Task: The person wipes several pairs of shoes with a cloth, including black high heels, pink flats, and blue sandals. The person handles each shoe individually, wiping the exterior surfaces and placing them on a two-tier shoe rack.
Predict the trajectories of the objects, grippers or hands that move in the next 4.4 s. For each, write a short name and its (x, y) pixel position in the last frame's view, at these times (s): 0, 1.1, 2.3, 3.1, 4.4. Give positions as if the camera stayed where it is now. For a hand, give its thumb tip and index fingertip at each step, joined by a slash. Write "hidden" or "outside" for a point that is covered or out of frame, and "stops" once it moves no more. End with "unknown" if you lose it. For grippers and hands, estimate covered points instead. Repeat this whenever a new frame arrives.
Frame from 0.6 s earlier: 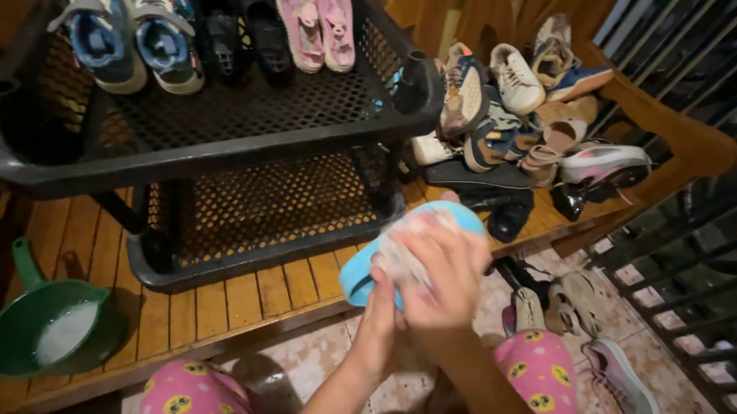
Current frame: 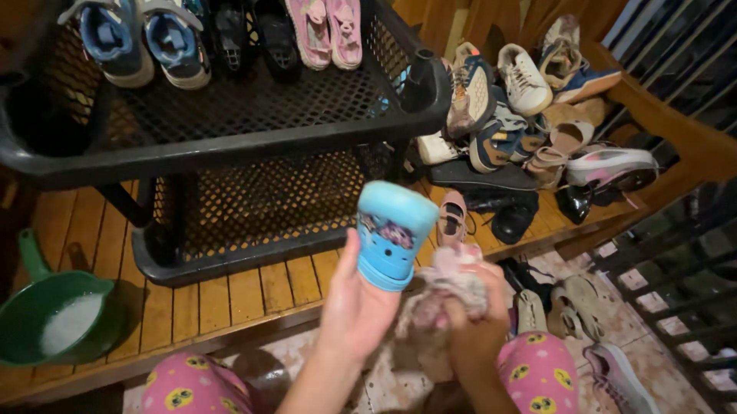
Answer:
light blue clog sandal: (391, 233) (380, 232) (392, 218) (403, 241) (415, 258)
pink and white patterned cloth: (443, 290) (408, 261) (439, 288) (433, 287) (449, 287)
left hand: (347, 232)/(382, 217) (361, 267)/(413, 243) (348, 229)/(386, 210) (381, 248)/(410, 239) (392, 258)/(412, 250)
right hand: (445, 300)/(460, 270) (396, 281)/(403, 255) (428, 277)/(440, 267) (410, 280)/(427, 272) (440, 276)/(451, 265)

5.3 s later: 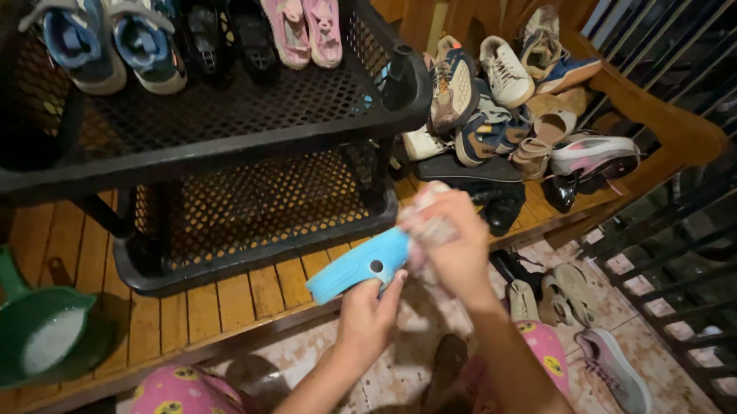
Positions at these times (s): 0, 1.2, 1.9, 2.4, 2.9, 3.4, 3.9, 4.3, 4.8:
light blue clog sandal: (368, 262) (368, 268) (370, 273) (367, 265) (357, 252) (375, 256) (367, 276) (368, 286) (372, 274)
pink and white patterned cloth: (426, 230) (433, 259) (442, 254) (443, 231) (378, 255) (420, 297) (440, 275) (429, 278) (473, 255)
left hand: (401, 281)/(397, 289) (396, 284)/(401, 277) (374, 262)/(393, 255) (343, 239)/(392, 226) (345, 246)/(392, 227) (341, 242)/(399, 232) (370, 281)/(401, 293) (379, 292)/(414, 281) (345, 259)/(398, 241)
right hand: (404, 228)/(419, 221) (412, 248)/(426, 237) (433, 259)/(439, 227) (438, 226)/(459, 192) (376, 263)/(372, 231) (407, 292)/(411, 264) (433, 279)/(421, 250) (433, 282)/(413, 247) (487, 256)/(467, 210)

